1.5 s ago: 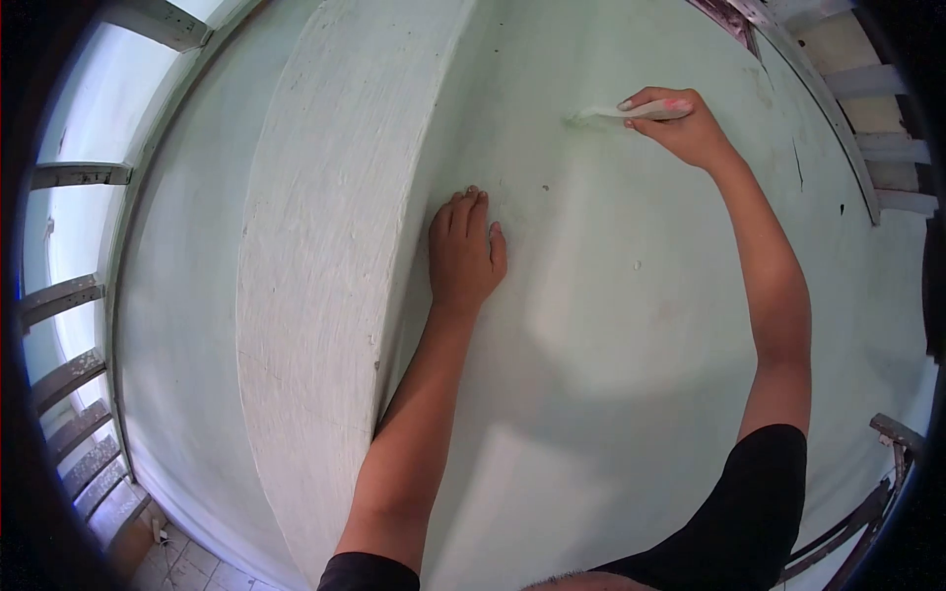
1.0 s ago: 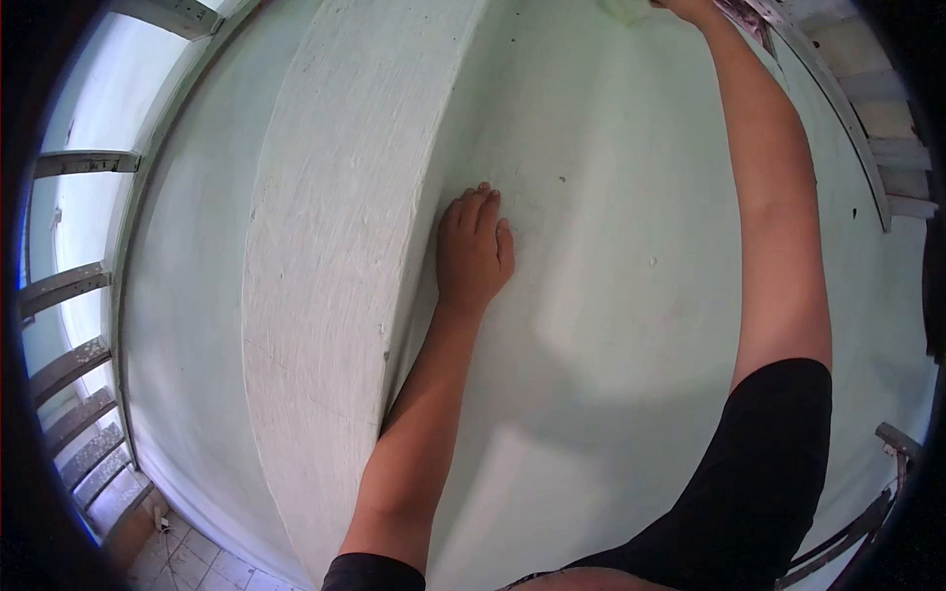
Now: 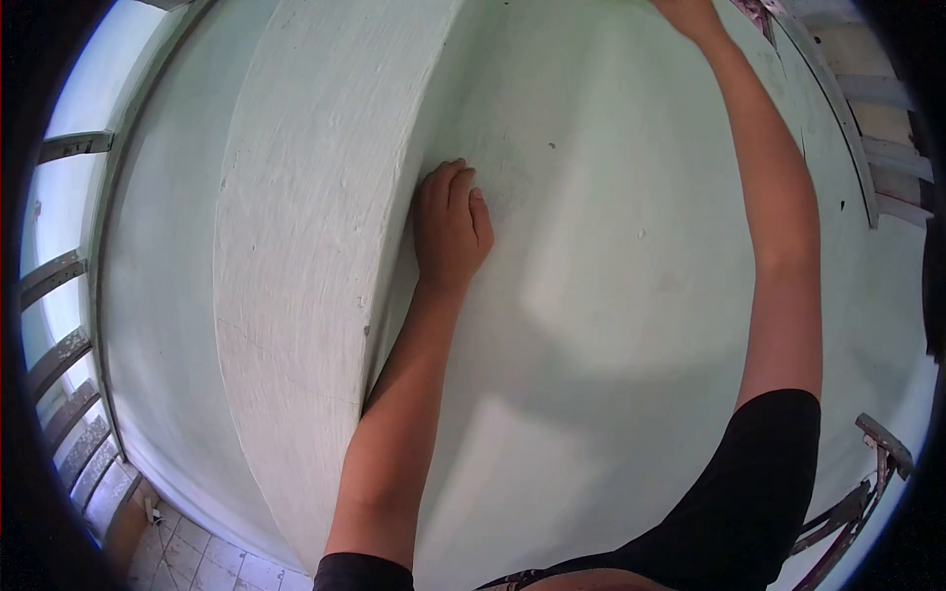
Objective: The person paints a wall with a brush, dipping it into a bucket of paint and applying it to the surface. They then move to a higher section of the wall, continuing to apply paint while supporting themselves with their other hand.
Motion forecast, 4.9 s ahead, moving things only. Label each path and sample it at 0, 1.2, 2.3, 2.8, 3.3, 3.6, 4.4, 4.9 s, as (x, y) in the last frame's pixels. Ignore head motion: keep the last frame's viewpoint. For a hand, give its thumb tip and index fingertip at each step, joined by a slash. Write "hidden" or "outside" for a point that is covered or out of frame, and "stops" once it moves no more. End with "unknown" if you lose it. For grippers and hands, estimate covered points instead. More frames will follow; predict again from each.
paintbrush with a pale handle and pink tip: hidden (587, 291) (646, 69) outside outside (614, 91) (596, 253) (611, 134)
right hand: outside (598, 304)/(593, 292) (650, 69)/(654, 62) outside outside (620, 104)/(617, 89) (598, 271)/(593, 252) (617, 144)/(609, 124)

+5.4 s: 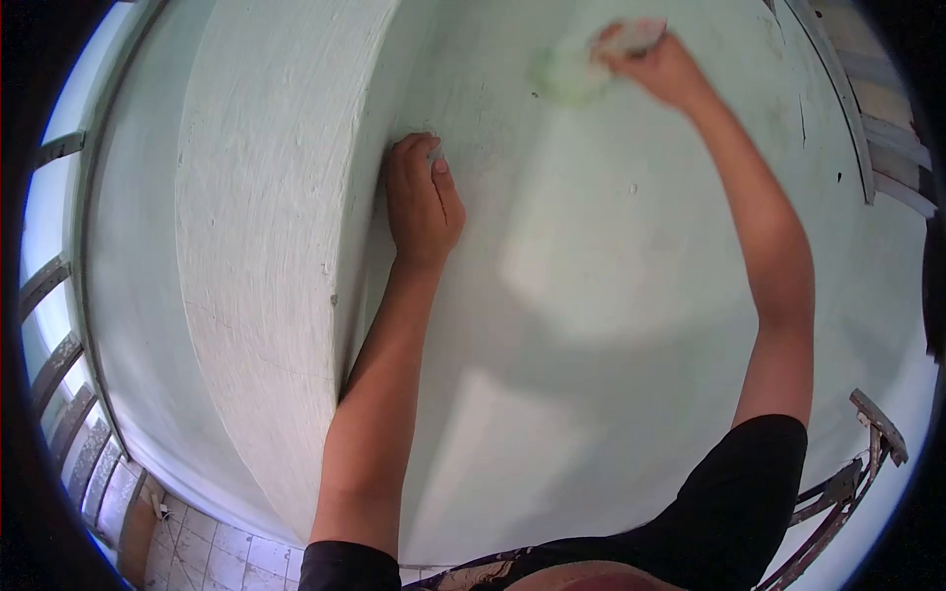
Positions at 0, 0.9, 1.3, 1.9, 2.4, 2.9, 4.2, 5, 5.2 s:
paintbrush with a pale handle and pink tip: (600, 58) outside (586, 68) (574, 137) (574, 105) (536, 325) (581, 217) (555, 178) (505, 368)
left hand: (441, 160)/(434, 141) (439, 168)/(430, 146) (438, 171)/(430, 148) (433, 183)/(427, 162) (419, 237)/(414, 216) (419, 267)/(416, 240) (404, 280)/(408, 241) (406, 287)/(408, 252) (407, 290)/(411, 254)
right hand: (606, 54)/(604, 45) outside (598, 81)/(587, 65) (573, 151)/(562, 127) (568, 123)/(592, 115) (534, 339)/(525, 315) (575, 229)/(578, 201) (550, 194)/(552, 164) (520, 365)/(504, 347)

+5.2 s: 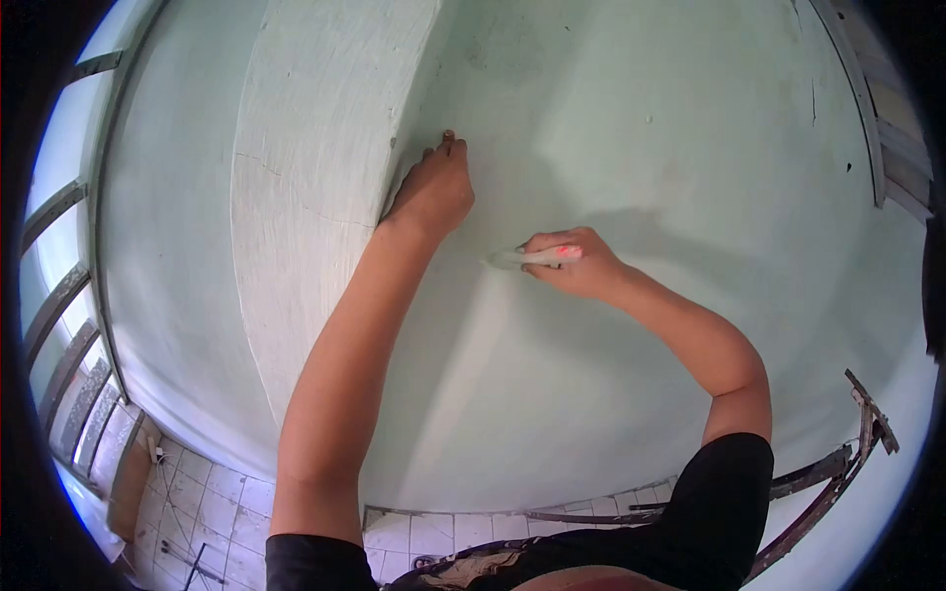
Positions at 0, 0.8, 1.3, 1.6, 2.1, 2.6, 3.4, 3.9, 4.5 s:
paintbrush with a pale handle and pink tip: (529, 259) (563, 222) (576, 201) (583, 125) (561, 149) hidden hidden (573, 191) (565, 173)
left hand: (445, 175)/(450, 145) (446, 178)/(448, 148) (445, 185)/(449, 154) (436, 222)/(437, 186) (443, 190)/(429, 163) (440, 194)/(432, 170) (431, 206)/(432, 177) (429, 215)/(433, 178) unknown
right hand: (543, 257)/(530, 238) (558, 234)/(559, 222) (579, 215)/(576, 188) (576, 136)/(579, 122) (575, 166)/(560, 138) outside outside (566, 204)/(560, 181) (571, 192)/(563, 167)

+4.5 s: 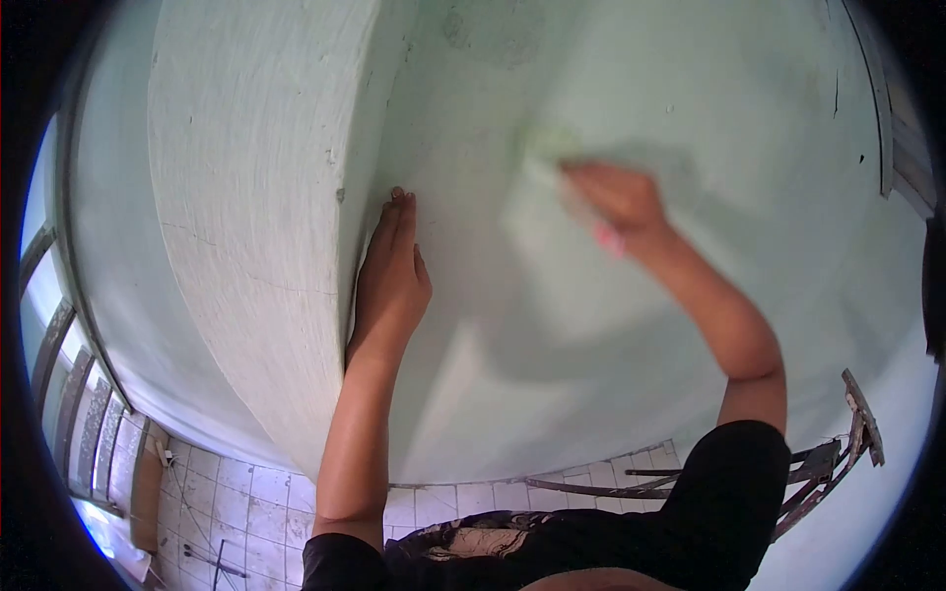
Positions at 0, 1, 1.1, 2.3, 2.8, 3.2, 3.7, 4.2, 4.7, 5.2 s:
paintbrush with a pale handle and pink tip: (569, 186) (605, 112) (621, 93) outside outside (607, 75) (593, 335) (565, 458) (556, 561) (613, 580)
right hand: (577, 213)/(567, 177) (592, 126)/(594, 105) outside outside outside (599, 92)/(602, 73) outside (561, 462)/(566, 458) (556, 566)/(555, 562) (616, 582)/(614, 577)

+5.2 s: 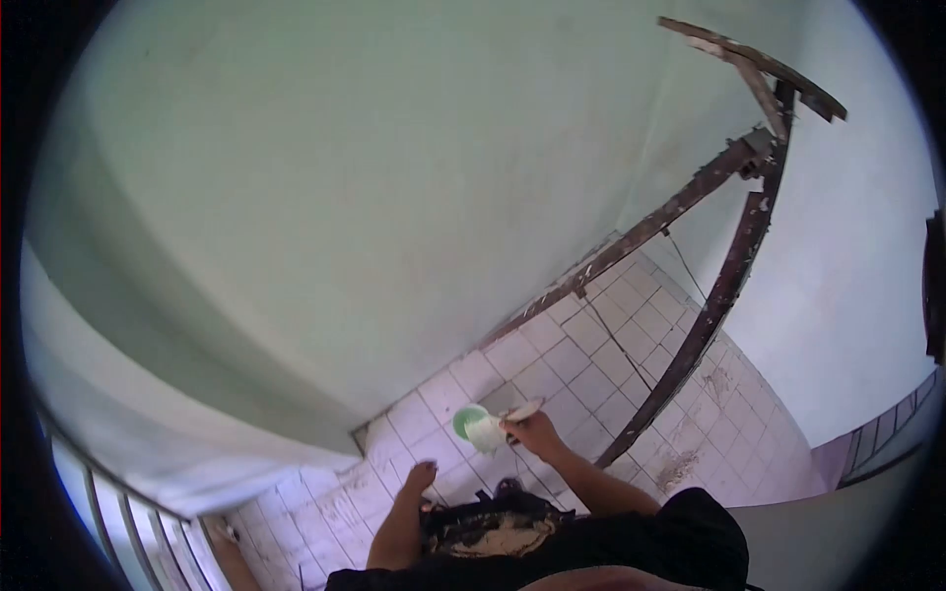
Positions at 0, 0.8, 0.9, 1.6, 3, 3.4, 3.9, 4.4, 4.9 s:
paintbrush with a pale handle and pink tip: (501, 424) (476, 451) (463, 457) (468, 419) stops
left hand: (435, 464)/(434, 464) (404, 474)/(406, 470) (392, 486)/(394, 483) (399, 462)/(400, 462) (455, 436)/(453, 431) stops
right hand: (502, 425)/(506, 418) (476, 449)/(481, 446) (463, 454)/(468, 450) (467, 418)/(470, 416) (468, 421)/(471, 420) (470, 419)/(472, 417) (467, 426)/(468, 424) (465, 424)/(467, 422) (470, 418)/(472, 419)

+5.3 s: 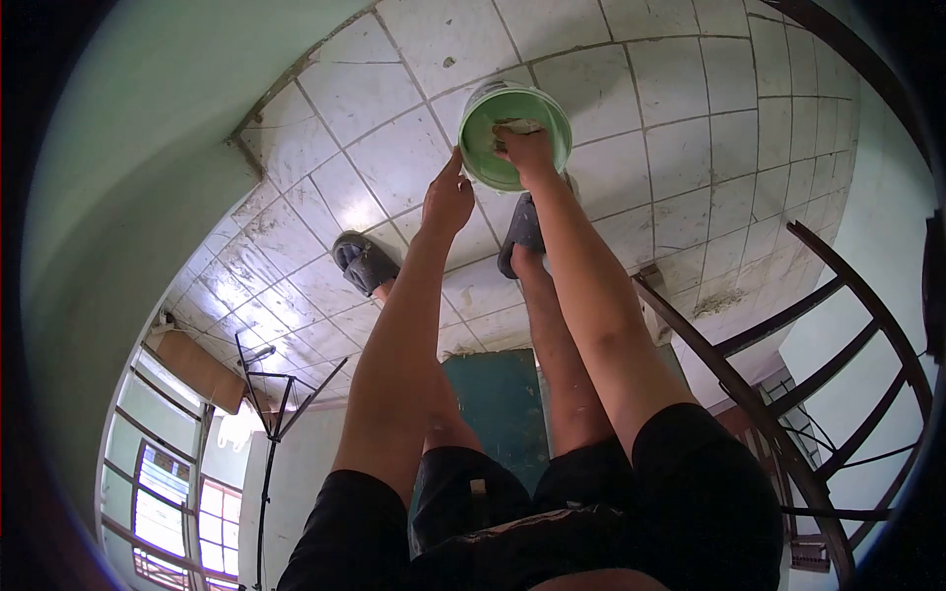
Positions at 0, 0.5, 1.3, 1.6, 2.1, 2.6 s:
paintbrush with a pale handle and pink tip: (513, 129) (537, 138) (520, 136) (529, 146) (504, 160) (541, 156)
left hand: (462, 182)/(455, 145) (446, 188)/(436, 162) (463, 193)/(450, 164) (469, 191)/(457, 159) (476, 189)/(459, 162) (461, 195)/(449, 171)
right hand: (496, 129)/(499, 123) (555, 142)/(551, 134) (518, 132)/(521, 126) (524, 130)/(539, 129) (507, 137)/(509, 140) (548, 161)/(551, 154)

